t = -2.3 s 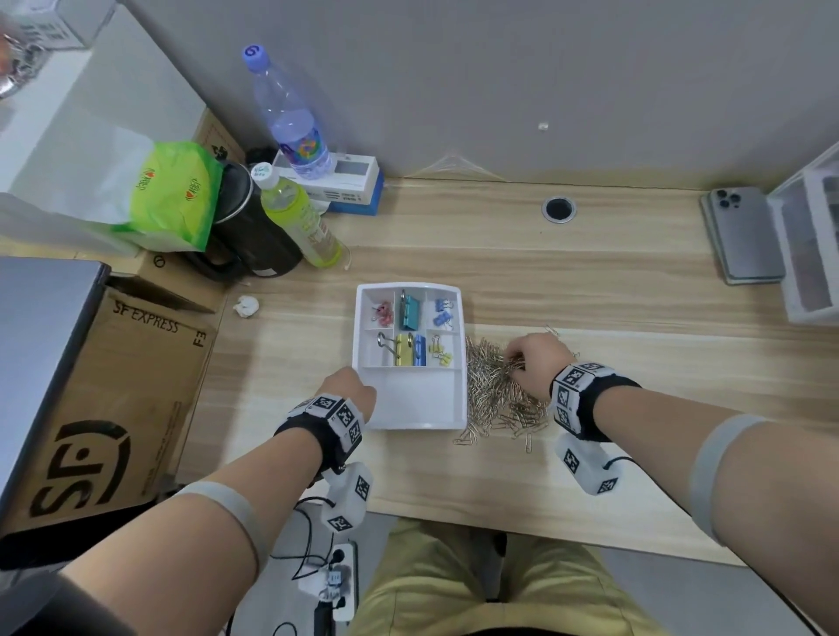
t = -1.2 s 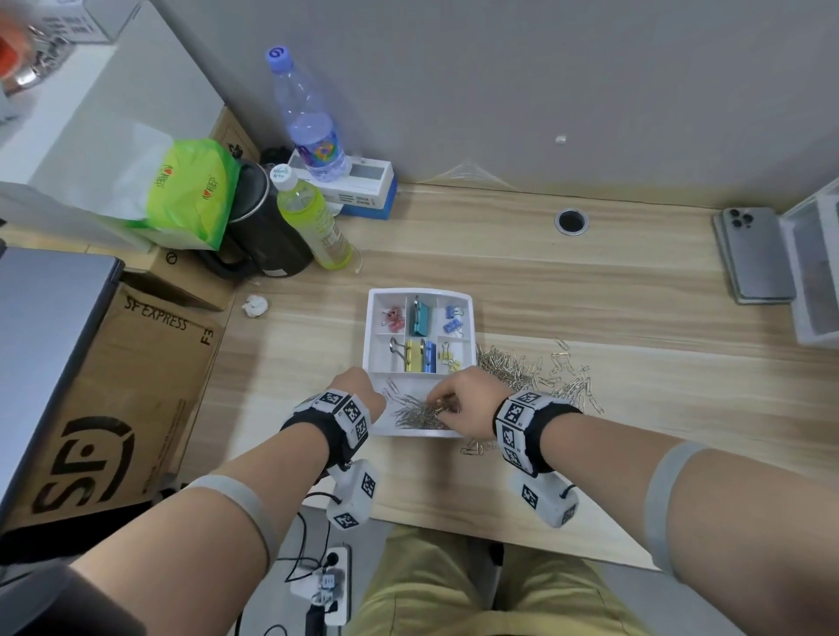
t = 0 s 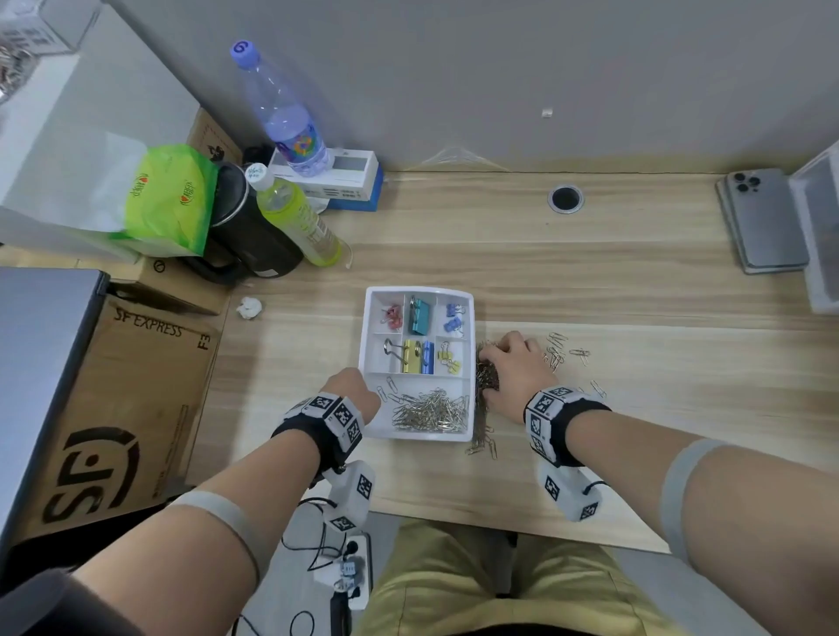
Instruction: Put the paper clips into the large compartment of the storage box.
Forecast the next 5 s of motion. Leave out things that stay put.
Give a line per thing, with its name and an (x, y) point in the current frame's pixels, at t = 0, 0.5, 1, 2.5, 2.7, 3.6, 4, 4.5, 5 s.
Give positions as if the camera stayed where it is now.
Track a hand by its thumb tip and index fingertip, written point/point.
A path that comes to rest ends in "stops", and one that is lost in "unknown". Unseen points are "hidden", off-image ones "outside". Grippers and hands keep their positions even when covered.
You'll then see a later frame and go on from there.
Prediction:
pile of silver paper clips: (488, 383) (507, 397) (459, 386) (520, 395) (518, 397) (516, 397) (519, 397) (518, 396) (507, 393)
left hand: (363, 395)/(363, 399) (375, 390)/(375, 395) (377, 389)/(376, 396) (349, 387)/(346, 394) (346, 389)/(346, 397) (345, 395)/(345, 399) (344, 394)/(345, 397) (346, 394)/(346, 396) (350, 390)/(347, 398)
right hand: (487, 390)/(481, 358) (514, 381)/(499, 368) (458, 388)/(451, 368) (582, 375)/(586, 349) (551, 375)/(544, 371) (560, 414)/(565, 399) (576, 401)/(560, 382) (552, 436)/(542, 364) (511, 440)/(518, 349)

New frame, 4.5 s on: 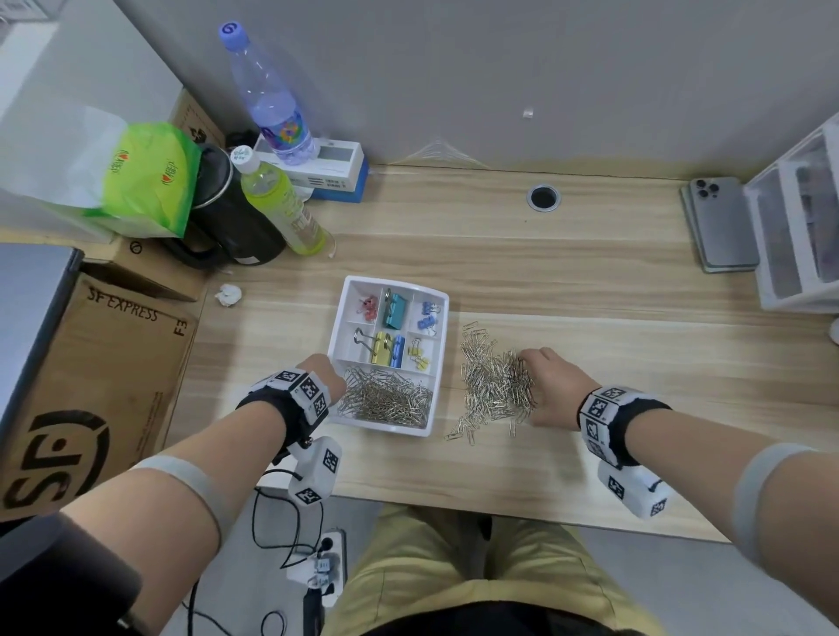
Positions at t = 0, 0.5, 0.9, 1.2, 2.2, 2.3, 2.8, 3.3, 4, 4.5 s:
pile of silver paper clips: (496, 384) (486, 381) (468, 378) (471, 378) (430, 380) (421, 392) (478, 380) (466, 387) (465, 397) (480, 396)
left hand: (327, 380)/(327, 381) (331, 377)/(329, 384) (336, 380)/(335, 377) (346, 383)/(346, 383) (347, 382)/(346, 384) (345, 382)/(346, 385) (335, 381)/(331, 384) (329, 379)/(323, 381) stops
right hand: (528, 421)/(519, 354) (488, 425)/(497, 338) (464, 409)/(460, 350) (470, 385)/(463, 363) (419, 388)/(411, 375) (412, 398)/(403, 383) (483, 359)/(480, 323) (455, 391)/(454, 371) (464, 410)/(450, 393) (475, 398)/(469, 398)

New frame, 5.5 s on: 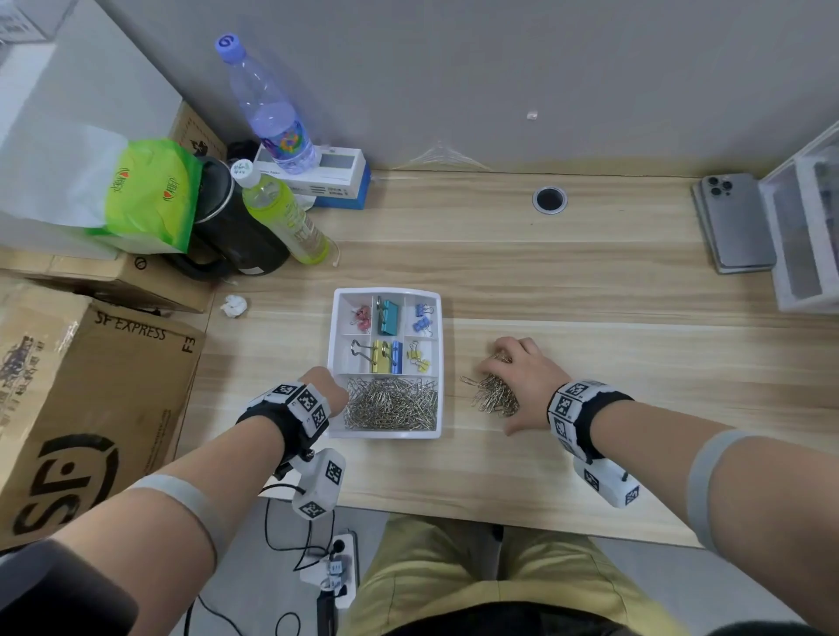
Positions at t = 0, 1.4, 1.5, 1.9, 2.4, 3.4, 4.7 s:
white compartment storage box: (387, 363) (420, 358) (420, 356) (419, 356) (403, 362) stops
pile of silver paper clips: (496, 392) (508, 396) (504, 390) (430, 397) (511, 394) (482, 391) (439, 383)
left hand: (334, 394)/(332, 398) (368, 392)/(369, 396) (371, 391)/(370, 395) (371, 393)/(369, 398) (356, 396)/(353, 400) stops
right hand: (504, 434)/(479, 370) (501, 380)/(490, 380) (491, 374)/(481, 375) (430, 404)/(416, 399) (538, 429)/(522, 347) (474, 424)/(468, 366) (428, 391)/(422, 385)

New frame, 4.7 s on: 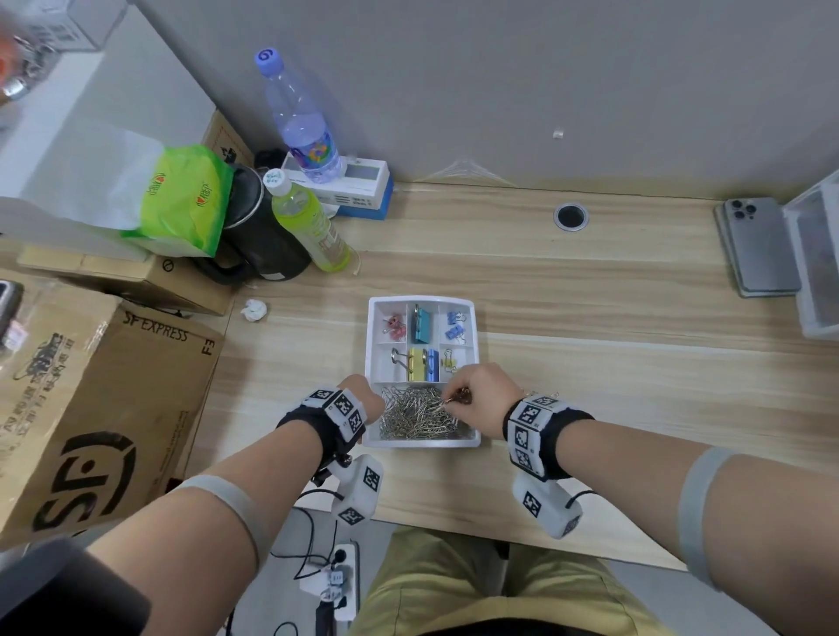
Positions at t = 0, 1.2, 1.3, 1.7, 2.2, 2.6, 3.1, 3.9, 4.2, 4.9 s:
pile of silver paper clips: (458, 396) (492, 389) (494, 391) (491, 396) (490, 393) (505, 394) (450, 421) (502, 400) (502, 392) (496, 397)
left hand: (371, 404)/(370, 407) (364, 405)/(363, 406) (365, 405)/(363, 410) (369, 407)/(365, 406) (372, 410)/(369, 411) (378, 412)/(375, 414) (379, 416)/(376, 419) (361, 413)/(358, 418) stops
right hand: (447, 403)/(441, 397) (487, 412)/(498, 377) (486, 421)/(499, 366) (482, 417)/(479, 370) (490, 399)/(484, 395) (503, 400)/(496, 399) (438, 425)/(435, 411) (520, 414)/(515, 410) (511, 424)/(488, 370) (491, 407)/(492, 396)

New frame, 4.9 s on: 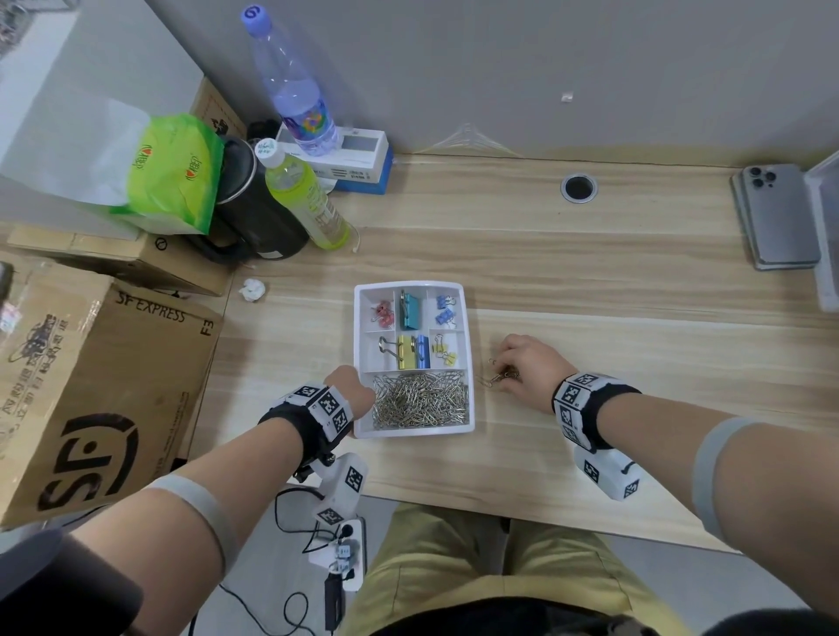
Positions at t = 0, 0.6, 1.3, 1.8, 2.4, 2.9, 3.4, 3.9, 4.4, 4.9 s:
white compartment storage box: (413, 359) (430, 357) (431, 355) (421, 355) stops
pile of silver paper clips: (501, 375) (504, 371) (455, 393) (506, 383) (507, 382) (504, 395) (502, 387) (464, 376) (426, 396) (426, 396)
left hand: (366, 395)/(361, 398) (381, 393)/(379, 394) (384, 389)/(383, 392) (373, 387)/(368, 391) (369, 387)/(364, 388) (369, 388)/(365, 391) (369, 389)/(366, 392) (368, 390)/(366, 391) (368, 388)/(363, 387) (368, 388)/(360, 385)
right hand: (495, 386)/(497, 374) (509, 381)/(505, 382) (448, 400)/(438, 396) (527, 367)/(527, 347) (515, 399)/(515, 400) (510, 402)/(502, 405) (523, 394)/(504, 391) (475, 384)/(461, 376) (495, 360)/(488, 361) (507, 401)/(510, 399)

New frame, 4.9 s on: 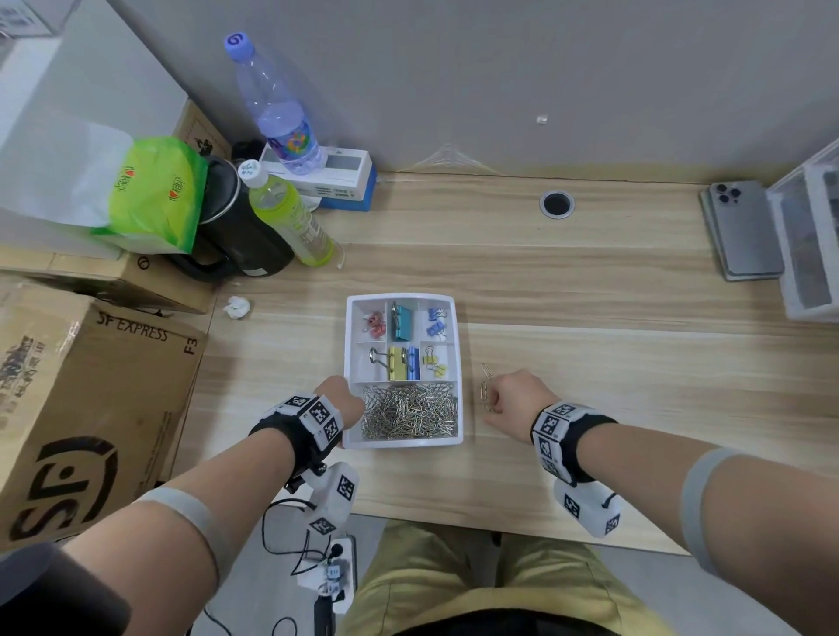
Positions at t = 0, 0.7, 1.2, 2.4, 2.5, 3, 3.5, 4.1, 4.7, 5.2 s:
white compartment storage box: (402, 371) (403, 370) (403, 370) (403, 370) (404, 371) (410, 366) (421, 362) (460, 306) (477, 216) (483, 204)
pile of silver paper clips: (409, 412) (409, 412) (409, 412) (409, 412) (409, 412) (409, 412) (409, 412) (433, 335) (441, 226) (446, 214)
left hand: (353, 404)/(346, 401) (352, 405)/(351, 404) (351, 407)/(349, 406) (349, 407)/(349, 404) (349, 407)/(349, 404) (358, 401)/(357, 400) (374, 389)/(366, 391) (400, 291)/(366, 289) (406, 254)/(404, 259) (417, 242)/(413, 259)
right hand: (492, 413)/(495, 411) (485, 391)/(491, 396) (519, 375)/(508, 377) (499, 373)/(482, 361) (499, 374)/(481, 364) (453, 395)/(440, 386) (484, 353)/(478, 350) (538, 292)/(548, 312) (543, 243)/(549, 262) (543, 235)/(551, 262)

